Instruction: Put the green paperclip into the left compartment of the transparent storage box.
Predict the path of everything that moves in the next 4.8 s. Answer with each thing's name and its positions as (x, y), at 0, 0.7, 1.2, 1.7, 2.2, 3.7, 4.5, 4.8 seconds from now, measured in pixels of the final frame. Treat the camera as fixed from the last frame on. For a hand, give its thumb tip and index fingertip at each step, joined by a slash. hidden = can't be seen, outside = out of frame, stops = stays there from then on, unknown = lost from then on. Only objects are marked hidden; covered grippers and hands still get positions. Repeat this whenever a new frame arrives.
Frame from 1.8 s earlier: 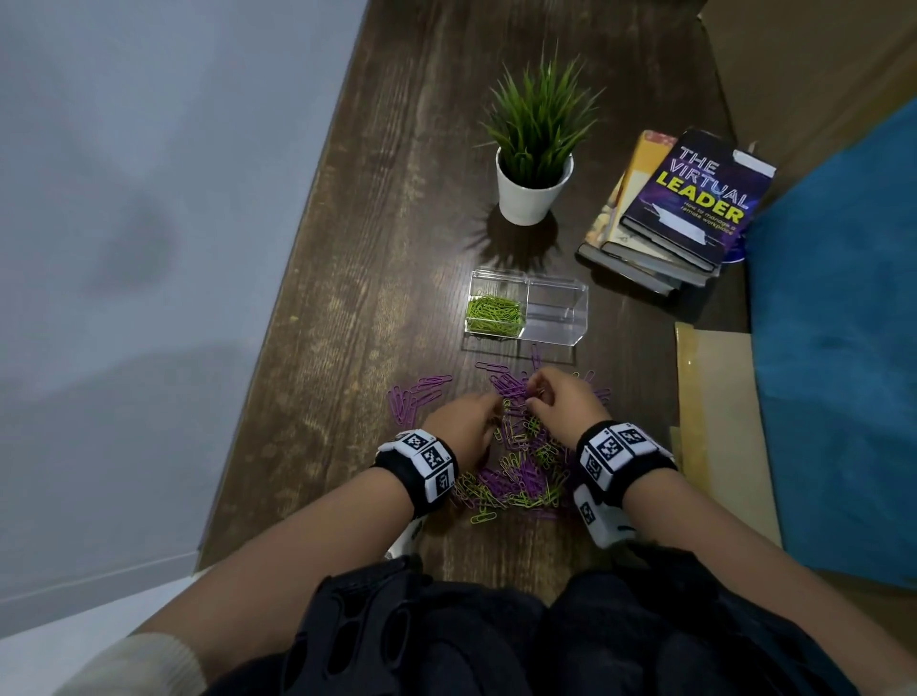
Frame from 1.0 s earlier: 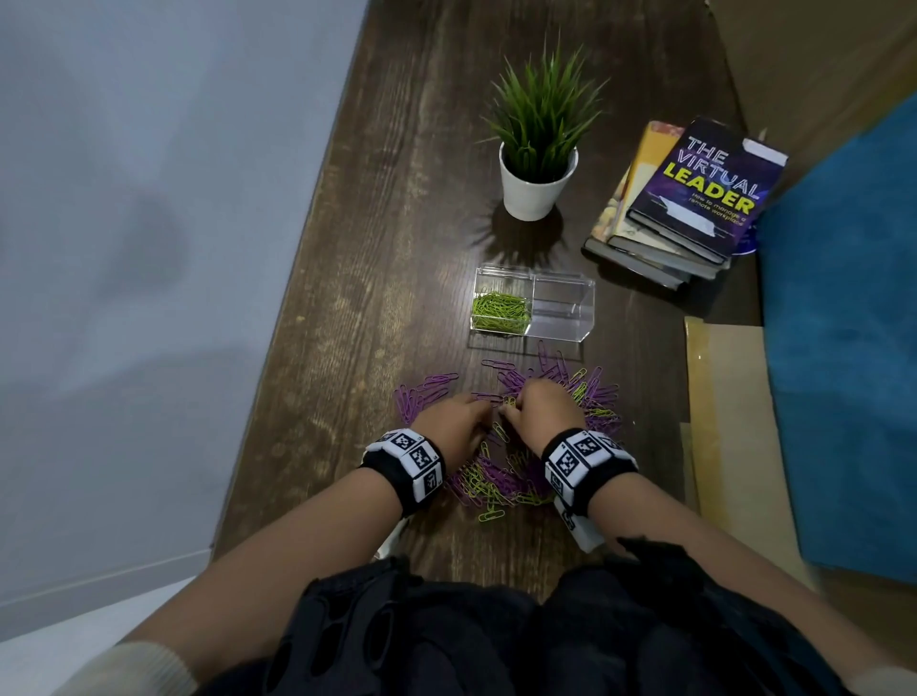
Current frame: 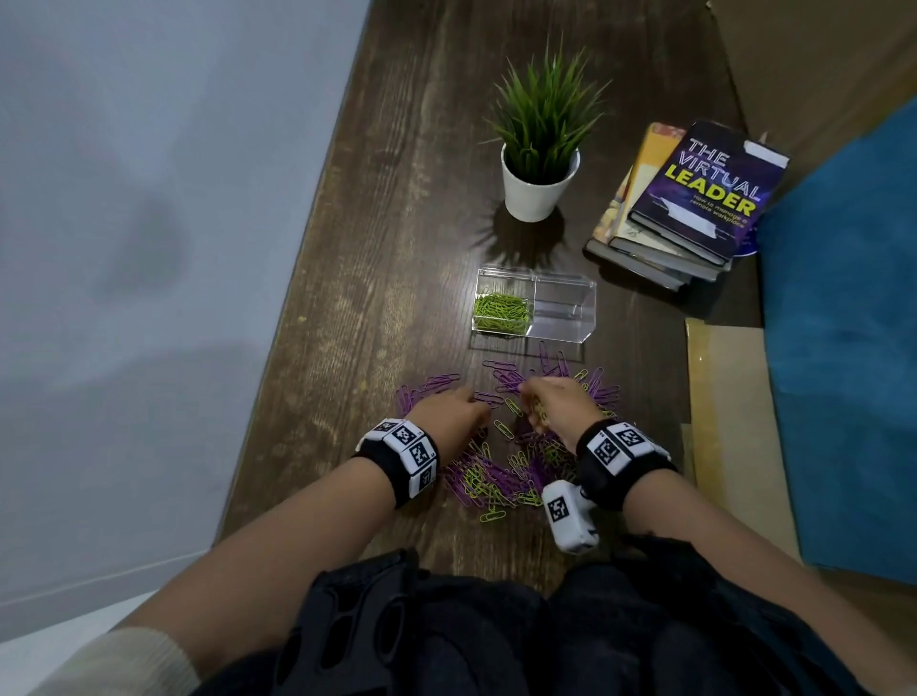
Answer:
small bunch of green paperclips: (539, 415) (512, 407) (511, 403) (505, 419) hidden hidden hidden hidden
left hand: (469, 425)/(481, 418) (471, 400)/(469, 403) (469, 408)/(477, 419) (469, 440)/(471, 424) (473, 378)/(473, 377) (454, 459)/(453, 437) (435, 454)/(432, 435) (436, 449)/(435, 440)
right hand: (522, 386)/(520, 405) (512, 411)/(523, 421) (515, 406)/(507, 401) (509, 412)/(508, 421) (505, 424)/(507, 431) (484, 482)/(482, 465) (473, 438)/(478, 428) (492, 416)/(496, 420)

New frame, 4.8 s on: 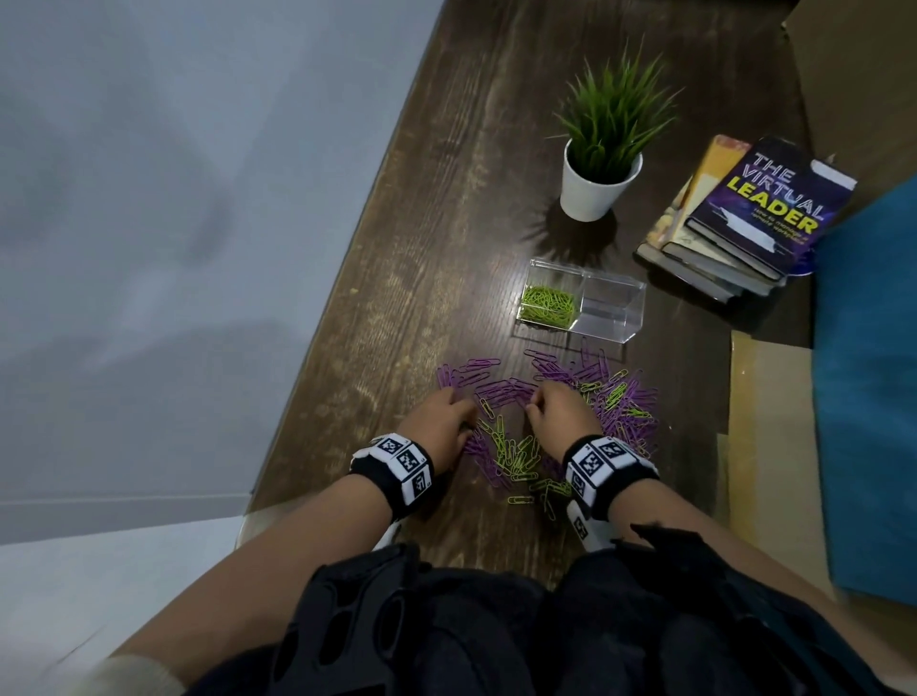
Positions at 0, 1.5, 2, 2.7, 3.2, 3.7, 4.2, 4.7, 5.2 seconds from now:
small bunch of green paperclips: hidden hidden hidden hidden (549, 431) (546, 428) (543, 425) (536, 434) (529, 442)
left hand: (472, 427)/(472, 419) (469, 430)/(468, 419) (463, 435)/(471, 414) (486, 422)/(495, 406) (491, 412)/(493, 407) (497, 407)/(490, 410) (495, 420)/(486, 413) (481, 422)/(483, 425) (464, 452)/(470, 447)
right hand: (530, 402)/(533, 406) (492, 433)/(507, 426) (511, 420)/(515, 425) (521, 443)/(529, 440) (555, 422)/(546, 403) (532, 438)/(533, 433) (548, 427)/(537, 417) (502, 428)/(524, 444) (509, 430)/(526, 444)

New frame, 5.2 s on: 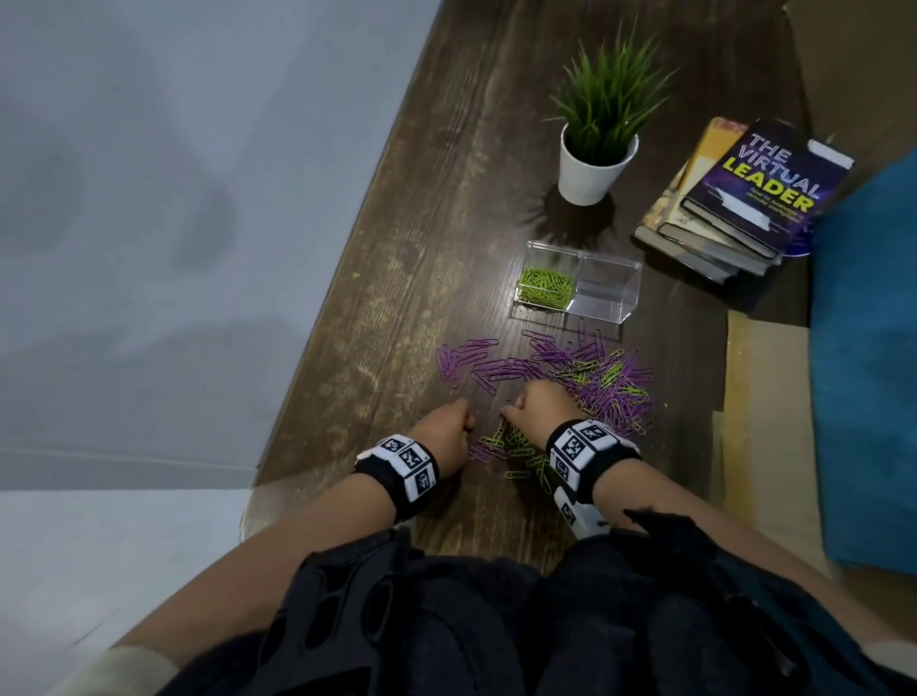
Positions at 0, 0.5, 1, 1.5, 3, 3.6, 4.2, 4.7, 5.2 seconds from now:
small bunch of green paperclips: (526, 419) (520, 427) (522, 427) (547, 344) hidden hidden hidden hidden hidden
small bunch of green paperclips: hidden hidden hidden hidden hidden hidden (539, 470) (555, 452) (557, 449)
left hand: (463, 429)/(468, 424) (497, 431)/(490, 417) (496, 433)/(501, 395) (501, 399)/(493, 402) (529, 319)/(536, 312) (513, 335)/(503, 317) (482, 401)/(495, 415) (490, 436)/(484, 433) (491, 428)/(483, 421)
right hand: (506, 407)/(523, 421) (525, 442)/(519, 419) (526, 436)/(527, 431) (550, 354)/(546, 356) (584, 367)/(581, 360) (585, 384)/(569, 384) (534, 470)/(551, 474) (552, 455)/(558, 460) (559, 448)/(559, 460)

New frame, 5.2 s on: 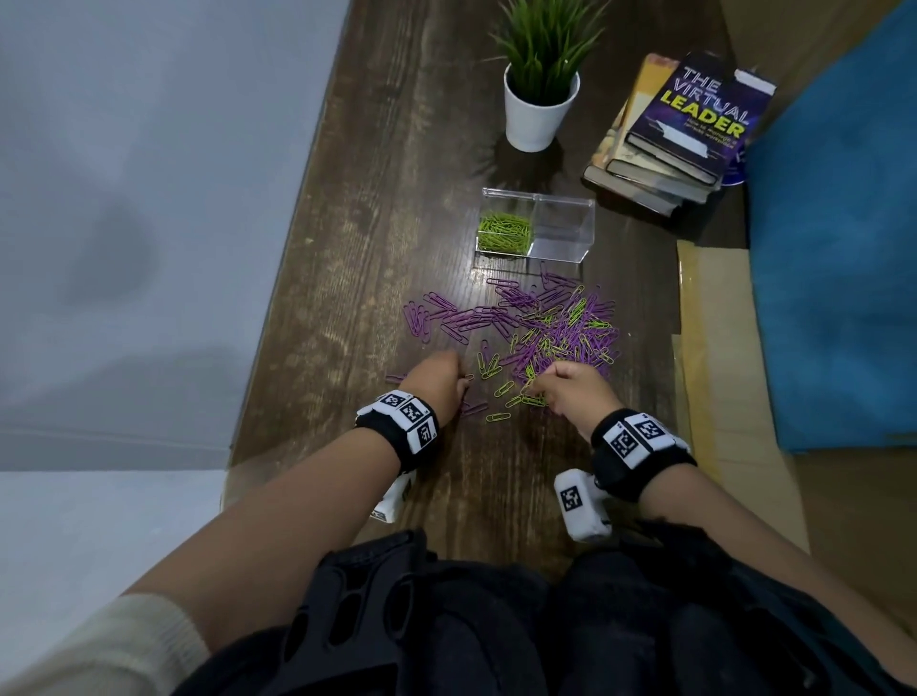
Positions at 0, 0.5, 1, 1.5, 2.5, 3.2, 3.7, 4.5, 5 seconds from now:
small bunch of green paperclips: (533, 385) (533, 378) (530, 375) (559, 361) (546, 373) (509, 392) (512, 381) (518, 360) (492, 362)
left hand: (467, 375)/(458, 371) (474, 370)/(474, 369) (523, 383)/(520, 387) (508, 386)/(507, 395) (465, 370)/(459, 368) (486, 366)/(474, 356) (461, 353)/(461, 358) (478, 367)/(466, 359) (465, 357)/(468, 356)
right hand: (534, 384)/(536, 394) (536, 381)/(541, 383) (537, 372)/(538, 374) (561, 349)/(562, 354) (546, 359)/(543, 362) (513, 404)/(505, 383) (517, 389)/(510, 385) (501, 337)/(506, 354) (493, 363)/(500, 363)

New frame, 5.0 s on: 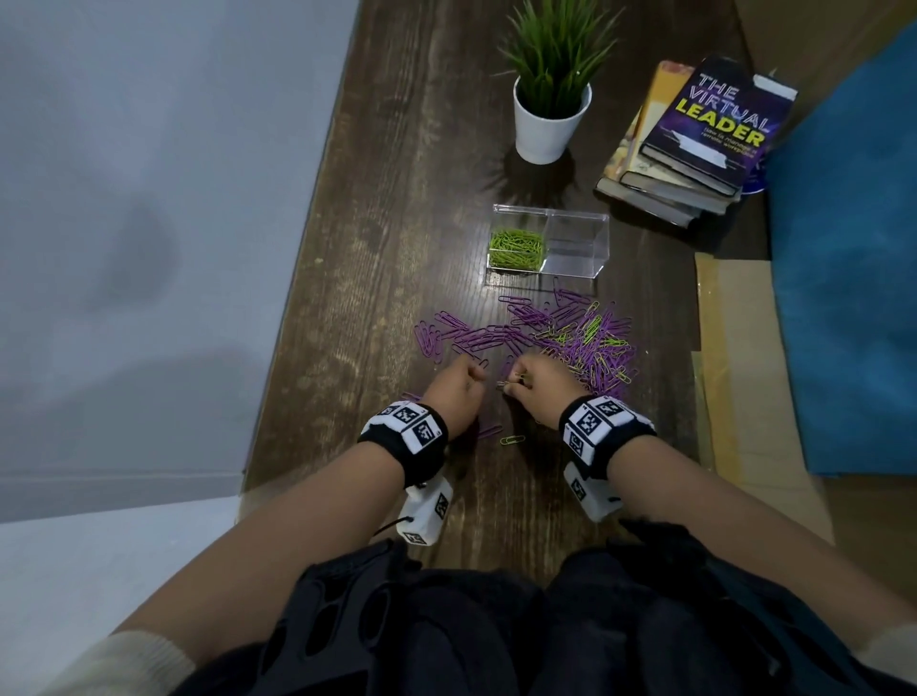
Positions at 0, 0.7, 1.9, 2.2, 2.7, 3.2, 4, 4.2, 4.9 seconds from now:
small bunch of green paperclips: (506, 383) (531, 359) hidden hidden (510, 232) hidden hidden hidden hidden
green paperclip: (512, 439) (517, 435) (514, 278) (513, 239) hidden hidden hidden hidden hidden
left hand: (479, 379)/(482, 377) (521, 432)/(512, 412) (516, 230)/(525, 228) (511, 240)/(518, 233) (529, 356)/(553, 331) (544, 362)/(561, 334) (574, 365)/(580, 333) (569, 364)/(579, 335) (559, 329)/(559, 322)
right hand: (507, 385)/(514, 384) (538, 351)/(533, 360) (530, 374)/(541, 374) (533, 322)/(539, 332) (523, 228)/(504, 229) (605, 323)/(602, 323) (599, 372)/(599, 365) (613, 323)/(604, 319) (599, 309)/(591, 306)

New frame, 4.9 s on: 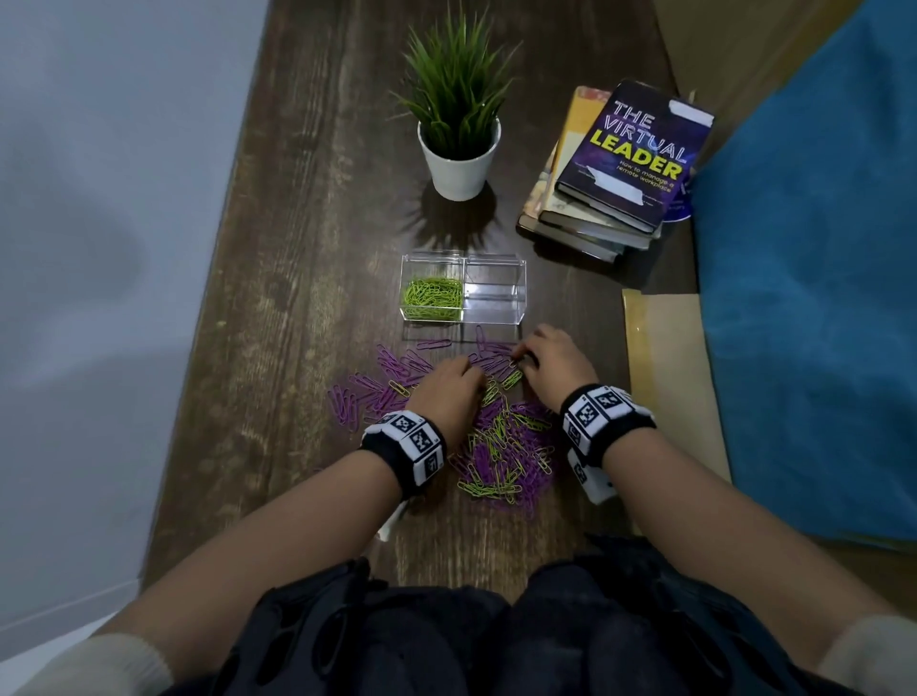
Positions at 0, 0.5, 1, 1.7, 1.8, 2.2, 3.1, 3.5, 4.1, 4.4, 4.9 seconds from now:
small bunch of green paperclips: hidden (530, 365) (511, 373) (512, 366) (515, 373) (482, 373) (450, 311) (435, 283) hidden hidden hidden
left hand: (480, 387)/(481, 377) (465, 390)/(462, 376) (472, 386)/(468, 386) (404, 377)/(420, 365) (395, 380)/(415, 365) (378, 368)/(400, 363) (402, 368)/(398, 376) (386, 373)/(380, 371) (411, 370)/(404, 364) (413, 331)/(409, 338) (440, 287)/(444, 283)
right hand: (522, 361)/(515, 357) (531, 365)/(529, 363) (523, 376)/(506, 368) (520, 366)/(508, 360) (521, 363)/(501, 363) (488, 369)/(483, 366) (471, 382)/(474, 384) (436, 278)/(431, 280) (436, 349)/(435, 350) (442, 372)/(444, 375) (510, 376)/(501, 378)

